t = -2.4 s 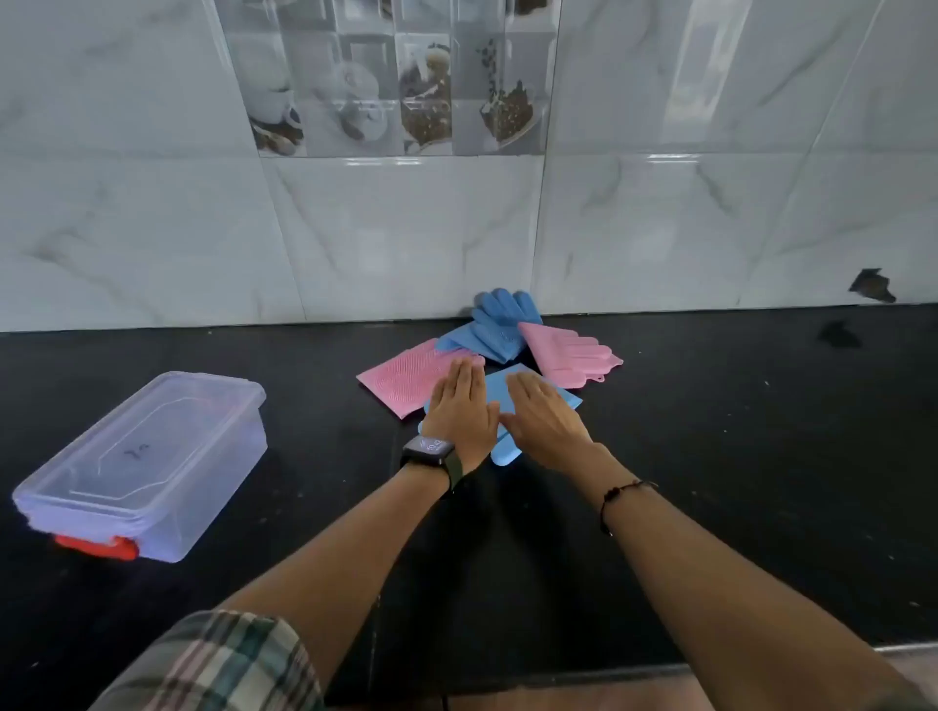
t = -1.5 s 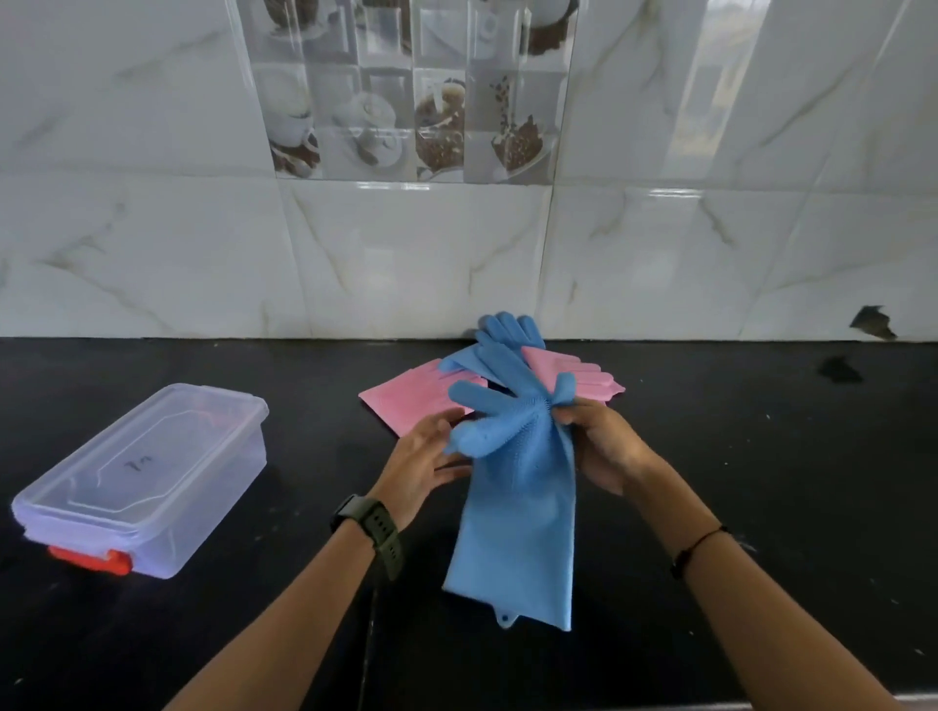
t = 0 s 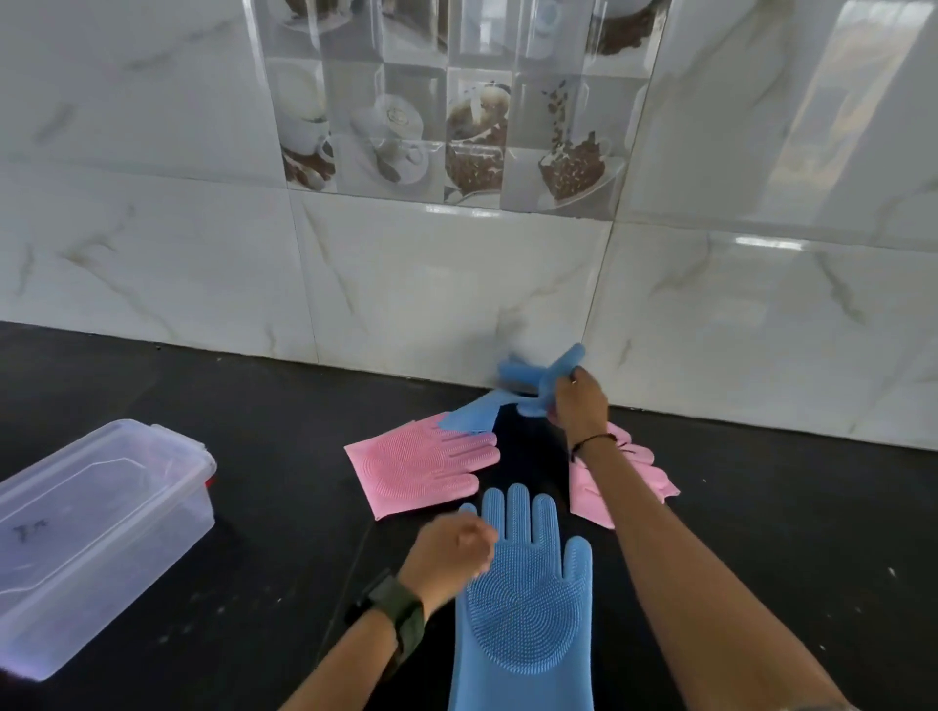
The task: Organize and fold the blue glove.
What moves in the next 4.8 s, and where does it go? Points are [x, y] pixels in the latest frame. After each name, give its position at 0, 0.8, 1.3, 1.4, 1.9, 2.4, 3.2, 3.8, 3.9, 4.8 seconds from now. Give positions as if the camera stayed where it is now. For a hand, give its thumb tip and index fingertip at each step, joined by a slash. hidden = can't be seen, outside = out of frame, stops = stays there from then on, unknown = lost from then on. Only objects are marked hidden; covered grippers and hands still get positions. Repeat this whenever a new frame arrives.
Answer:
blue silicone glove: [523, 616] [523, 616] [523, 616] [523, 616] [523, 616] [519, 691] outside outside outside [513, 622]
blue silicone glove: [520, 388] [525, 597] [522, 678] [519, 685] [519, 705] outside outside outside outside [511, 625]
left hand: [486, 534]/[498, 543] [520, 612]/[540, 588] [509, 674]/[526, 625] [498, 658]/[520, 616] outside/[446, 615] [457, 691]/[457, 650] outside outside outside [460, 648]/[487, 632]
right hand: [565, 380]/[555, 383] [576, 546]/[553, 558] [561, 629]/[556, 615] [557, 623]/[550, 612] outside/[600, 672] outside/[601, 706] outside outside outside [574, 701]/[561, 634]

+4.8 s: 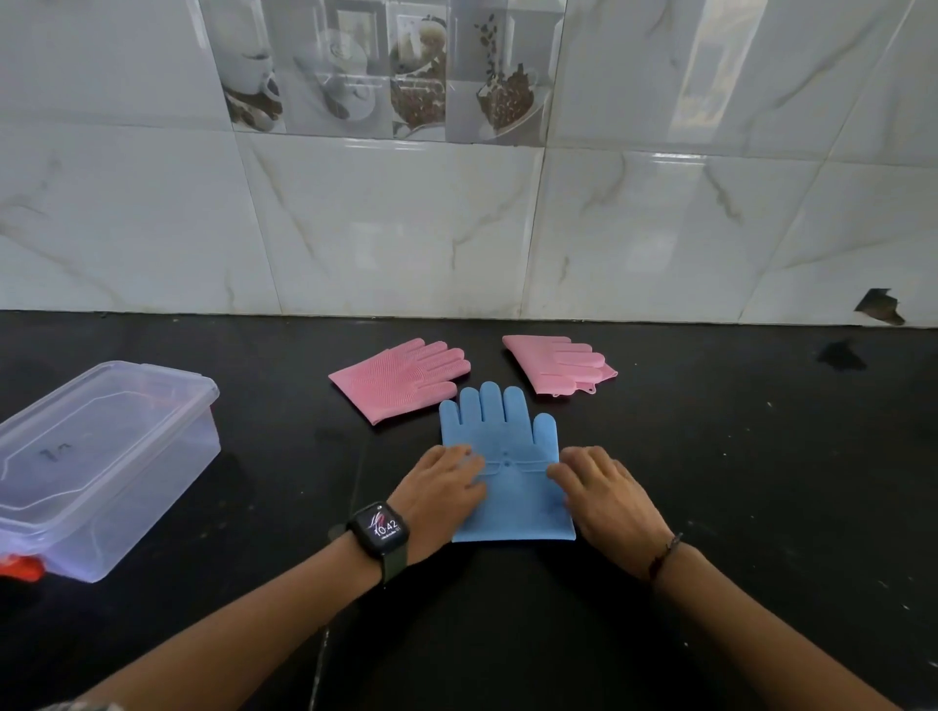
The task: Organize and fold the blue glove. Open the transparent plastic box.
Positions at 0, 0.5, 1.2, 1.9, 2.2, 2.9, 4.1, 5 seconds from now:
blue silicone glove: [504, 469] [504, 464] [497, 411] [490, 413] [485, 423] [421, 559] stops
blue silicone glove: [504, 466] [505, 462] [498, 413] [490, 413] [486, 424] [421, 559] stops
clear plastic box with red latches: [95, 484] [95, 484] [95, 484] [95, 484] [95, 484] [95, 484] [282, 451] [284, 460]
clear plastic lid: [78, 447] [78, 447] [78, 447] [78, 447] [78, 447] [78, 447] [269, 409] [220, 459]
left hand: [465, 494]/[485, 481] [461, 519]/[484, 481] [477, 407]/[456, 392] [456, 388]/[430, 393] [455, 402]/[436, 412] [311, 462]/[312, 495] [148, 436]/[132, 451] [89, 488]/[98, 466]
right hand: [558, 514]/[542, 471] [580, 509]/[528, 471] [541, 395]/[548, 411] [524, 382]/[541, 394] [501, 391]/[524, 412] [452, 454]/[491, 477] [363, 393]/[386, 403] [368, 462]/[362, 458]

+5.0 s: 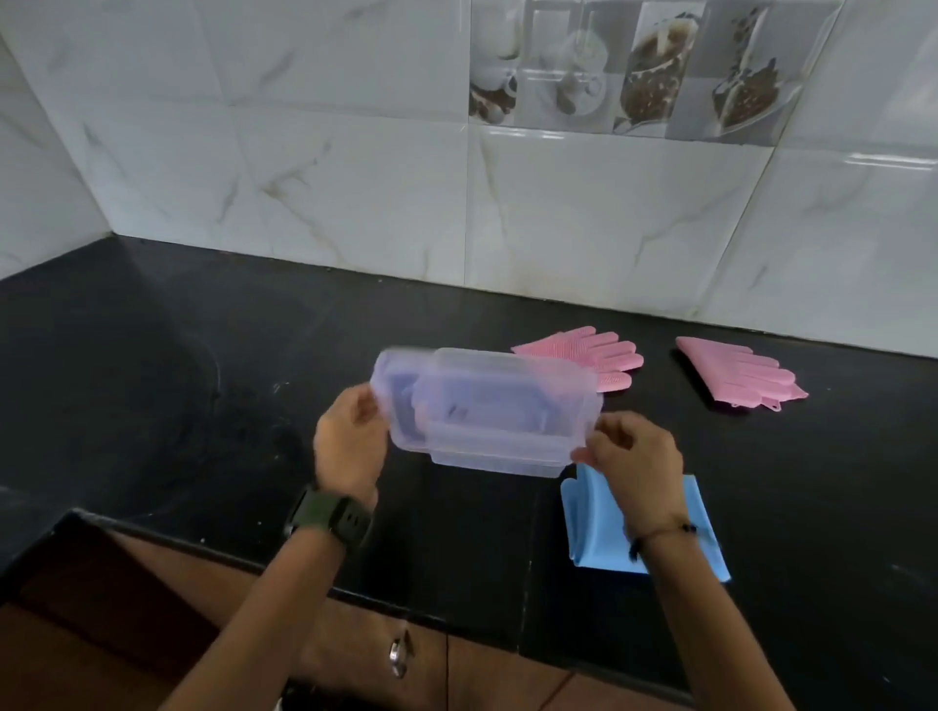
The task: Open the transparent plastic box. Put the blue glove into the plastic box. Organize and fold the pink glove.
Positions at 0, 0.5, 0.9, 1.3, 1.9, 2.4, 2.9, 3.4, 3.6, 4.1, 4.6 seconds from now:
blue silicone glove: [608, 528] [608, 528] [608, 528] [642, 523] [658, 527] [543, 356] [504, 414] [515, 410] stops
blue silicone glove: [608, 528] [608, 528] [608, 528] [642, 523] [658, 527] [543, 356] [504, 414] [515, 410] stops
pink silicone glove: [740, 374] [740, 374] [740, 374] [740, 374] [740, 374] [740, 374] [740, 374] [740, 374] [740, 374] [734, 360] [771, 409]
clear plastic lid: [481, 406] [450, 519] [455, 525] [453, 516] stops
left hand: [386, 407]/[391, 392] [360, 495]/[373, 473] [385, 508]/[391, 493] [602, 522]/[598, 540] [624, 512]/[599, 507] [514, 322]/[483, 330] [478, 382]/[471, 377] [541, 334]/[533, 334] [706, 343]/[703, 346] [743, 386]/[732, 364] [715, 392]/[734, 388]
right hand: [589, 433]/[581, 428] [534, 519]/[528, 499] [497, 539]/[531, 497] [692, 502]/[721, 503] [680, 516]/[678, 522] [570, 359]/[565, 347] [530, 420]/[531, 413] [608, 339]/[606, 344] [738, 361]/[730, 367] [779, 367]/[774, 348] [797, 388]/[789, 411]

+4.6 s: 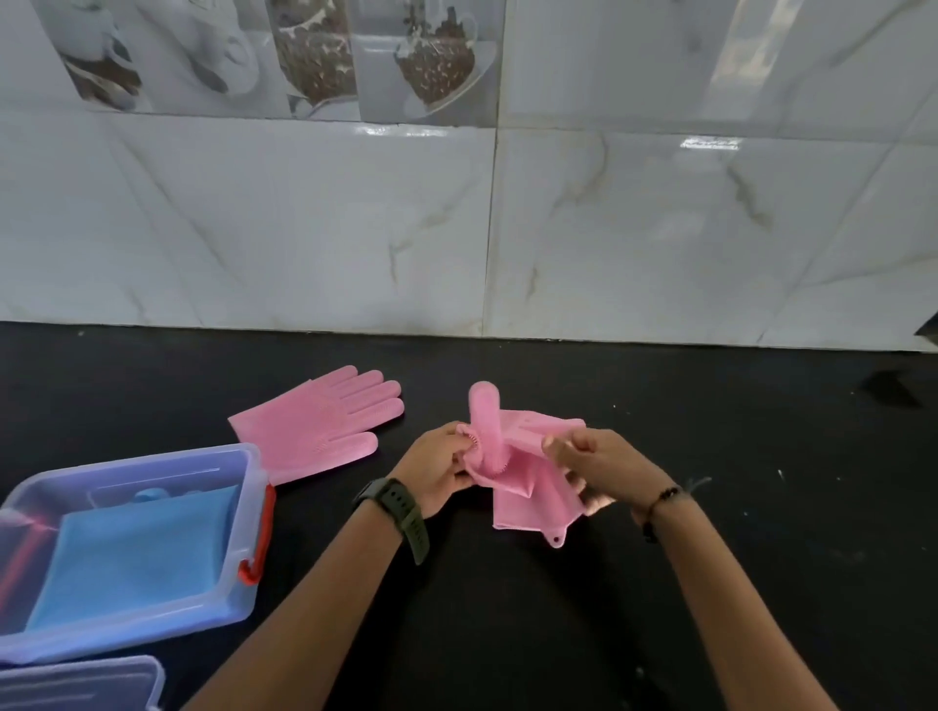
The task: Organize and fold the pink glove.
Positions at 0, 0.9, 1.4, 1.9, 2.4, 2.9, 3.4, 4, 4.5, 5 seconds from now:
pink silicone glove: [525, 462] [573, 400] [523, 511] [524, 491] [524, 491] [524, 491] [524, 491] [524, 491] [512, 527] [520, 533]
pink silicone glove: [314, 424] [314, 424] [314, 424] [316, 414] [404, 368] [477, 395] [518, 470] [517, 505] [511, 519] [521, 526]
left hand: [471, 444]/[487, 439] [521, 357]/[537, 357] [448, 432]/[468, 436] [346, 445]/[334, 428] [378, 357]/[397, 358] [462, 341]/[471, 343] [492, 410]/[507, 410] [488, 516]/[479, 481] [480, 600]/[474, 529] [455, 545]/[493, 538]
right hand: [539, 439]/[543, 463] [636, 505]/[628, 479] [426, 598]/[446, 587] [383, 445]/[370, 438] [412, 391]/[393, 402] [518, 378]/[518, 365] [555, 447]/[547, 436] [551, 515]/[567, 491] [578, 589]/[587, 537] [597, 561]/[572, 505]

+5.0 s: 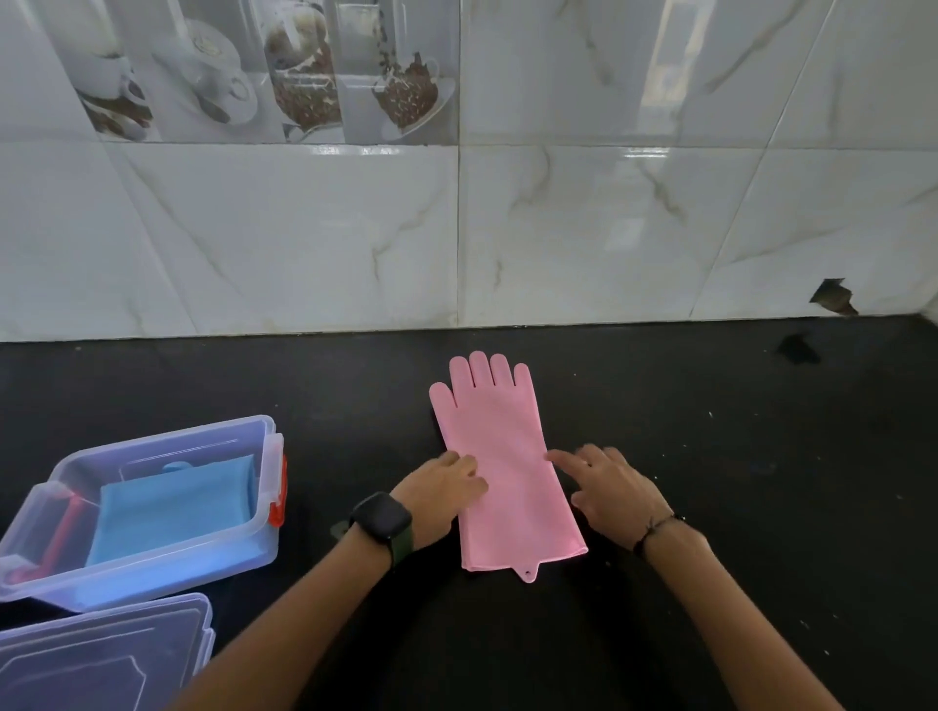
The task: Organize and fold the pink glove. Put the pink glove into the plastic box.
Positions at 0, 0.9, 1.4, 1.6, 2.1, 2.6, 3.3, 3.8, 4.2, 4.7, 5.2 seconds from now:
pink silicone glove: [504, 468] [491, 417] [495, 419] [496, 419] [484, 392] [482, 380] [493, 436] [338, 480] [127, 473] [185, 506] [141, 507]
pink silicone glove: [504, 465] [491, 417] [495, 419] [496, 418] [484, 391] [482, 379] [493, 436] [337, 481] [126, 473] [185, 506] [141, 507]
left hand: [451, 486]/[482, 480] [457, 445]/[460, 450] [438, 453]/[482, 422] [447, 444]/[478, 421] [442, 387]/[456, 392] [457, 374]/[421, 377] [468, 448]/[472, 435] [284, 505]/[299, 479] [69, 470]/[89, 459] [138, 481]/[166, 448] outside/[24, 531]
right hand: [568, 486]/[544, 446] [544, 430]/[543, 444] [555, 429]/[523, 397] [580, 448]/[528, 413] [518, 402]/[527, 406] [520, 366]/[536, 374] [511, 437]/[519, 446] [370, 486]/[371, 484] [171, 470]/[179, 487] [208, 477]/[192, 424] [166, 580]/[142, 557]

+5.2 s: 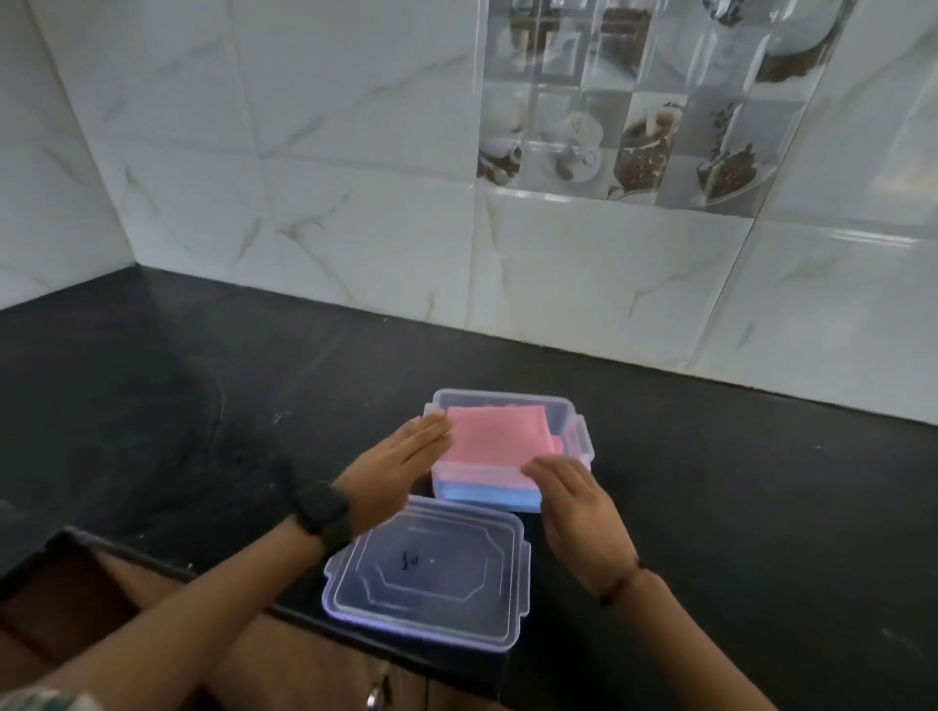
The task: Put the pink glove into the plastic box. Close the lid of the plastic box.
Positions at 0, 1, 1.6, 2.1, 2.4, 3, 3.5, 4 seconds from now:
blue silicone glove: [488, 495] [488, 495] [488, 495] [488, 495] [498, 499] [525, 492] [654, 443] [640, 447]
blue silicone glove: [488, 495] [488, 495] [488, 495] [488, 495] [498, 499] [525, 492] [654, 443] [640, 447]
pink silicone glove: [497, 440] [497, 440] [497, 440] [497, 440] [498, 440] [536, 435] [667, 393] [649, 398]
pink silicone glove: [497, 440] [497, 440] [497, 440] [497, 440] [498, 440] [536, 435] [667, 393] [649, 398]
clear plastic box with red latches: [506, 452] [506, 452] [506, 452] [506, 452] [501, 458] [534, 454] [660, 411] [644, 414]
clear plastic lid: [428, 570] [442, 518] [508, 429] [504, 436] [504, 440] [539, 426] [648, 391] [630, 402]
left hand: [414, 449]/[445, 430] [332, 475]/[345, 485] [429, 388]/[424, 408] [432, 405]/[431, 417] [423, 413]/[418, 416] [477, 379]/[460, 404] [599, 351]/[589, 372] [585, 363]/[581, 381]
right hand: [546, 491]/[523, 471] [548, 536]/[532, 538] [568, 390]/[577, 407] [574, 406]/[580, 410] [575, 410]/[578, 417] [623, 414]/[620, 423] [737, 374]/[730, 385] [711, 381]/[708, 393]

